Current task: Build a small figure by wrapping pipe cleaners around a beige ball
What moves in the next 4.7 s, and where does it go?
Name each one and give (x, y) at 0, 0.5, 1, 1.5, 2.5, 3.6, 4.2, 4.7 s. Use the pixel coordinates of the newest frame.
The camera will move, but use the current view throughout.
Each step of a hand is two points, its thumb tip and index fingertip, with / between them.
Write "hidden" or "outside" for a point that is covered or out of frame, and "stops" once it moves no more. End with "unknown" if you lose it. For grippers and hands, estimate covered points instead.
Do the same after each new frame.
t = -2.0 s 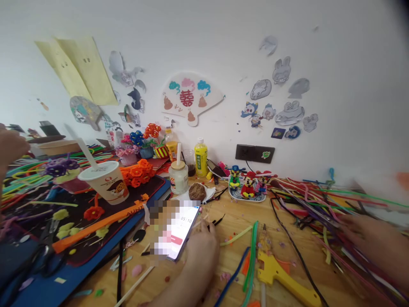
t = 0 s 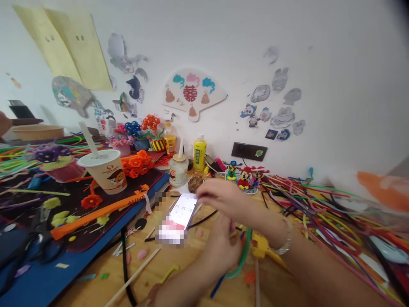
small beige pipe-cleaner figure with pink and teal top: hidden (255, 243) (266, 253) (266, 257) (268, 253) (251, 249) (259, 260) (276, 293)
yellow hot glue gun: (261, 245) (261, 245) (261, 245) (261, 245) (261, 245) (261, 245) (277, 233) (293, 256)
left hand: (241, 230)/(240, 220) (268, 255)/(256, 237) (267, 246)/(267, 247) (269, 250)/(267, 251) (275, 262)/(273, 246) (263, 242)/(264, 256) (261, 242)/(269, 260) (280, 272)/(289, 301)
right hand: (197, 202)/(194, 206) (273, 245)/(269, 242) (272, 252)/(268, 249) (269, 252)/(266, 251) (283, 247)/(281, 245) (267, 262)/(268, 249) (282, 246)/(281, 234) (289, 284)/(275, 259)

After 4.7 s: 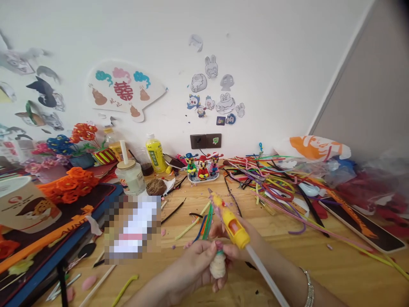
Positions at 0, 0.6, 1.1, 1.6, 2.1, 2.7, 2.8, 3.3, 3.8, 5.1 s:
small beige pipe-cleaner figure with pink and teal top: (218, 261) (222, 247) (219, 235) (220, 237) (219, 236) (222, 235) (223, 236) (224, 240) (215, 231) (206, 223)
yellow hot glue gun: (230, 223) (231, 220) (245, 209) (239, 218) (237, 218) (244, 217) (245, 216) (243, 216) (253, 215) (249, 222)
left hand: (219, 241)/(231, 262) (230, 252)/(229, 257) (222, 237)/(223, 249) (223, 239)/(223, 251) (221, 235)/(222, 247) (218, 235)/(223, 249) (218, 235)/(224, 251) (221, 236)/(228, 256) (216, 232)/(221, 239) (207, 223)/(210, 233)
right hand: (224, 249)/(218, 232) (220, 244)/(224, 221) (233, 223)/(228, 218) (224, 236)/(222, 226) (223, 236)/(220, 222) (226, 234)/(224, 225) (227, 233)/(225, 223) (225, 229)/(224, 226) (240, 222)/(236, 221) (242, 230)/(241, 226)

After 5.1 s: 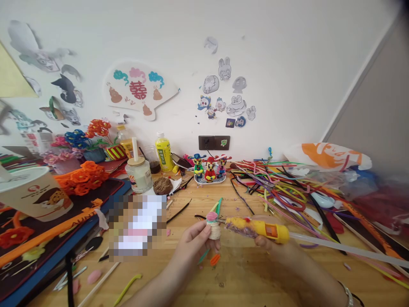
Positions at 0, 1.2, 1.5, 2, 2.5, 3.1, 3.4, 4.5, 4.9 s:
small beige pipe-cleaner figure with pink and teal top: (213, 226) (219, 230) (218, 229) (219, 229) (224, 238) (225, 240) stops
left hand: (215, 227)/(217, 237) (217, 230)/(227, 231) (217, 231)/(225, 231) (217, 230)/(227, 232) (226, 238)/(232, 248) stops
right hand: (252, 237)/(250, 233) (234, 239)/(230, 239) (234, 240)/(226, 239) (236, 231)/(234, 233) (233, 235)/(231, 236) (235, 237)/(228, 235) (234, 236)/(228, 237) (231, 238)/(227, 231) (232, 235)/(226, 229)

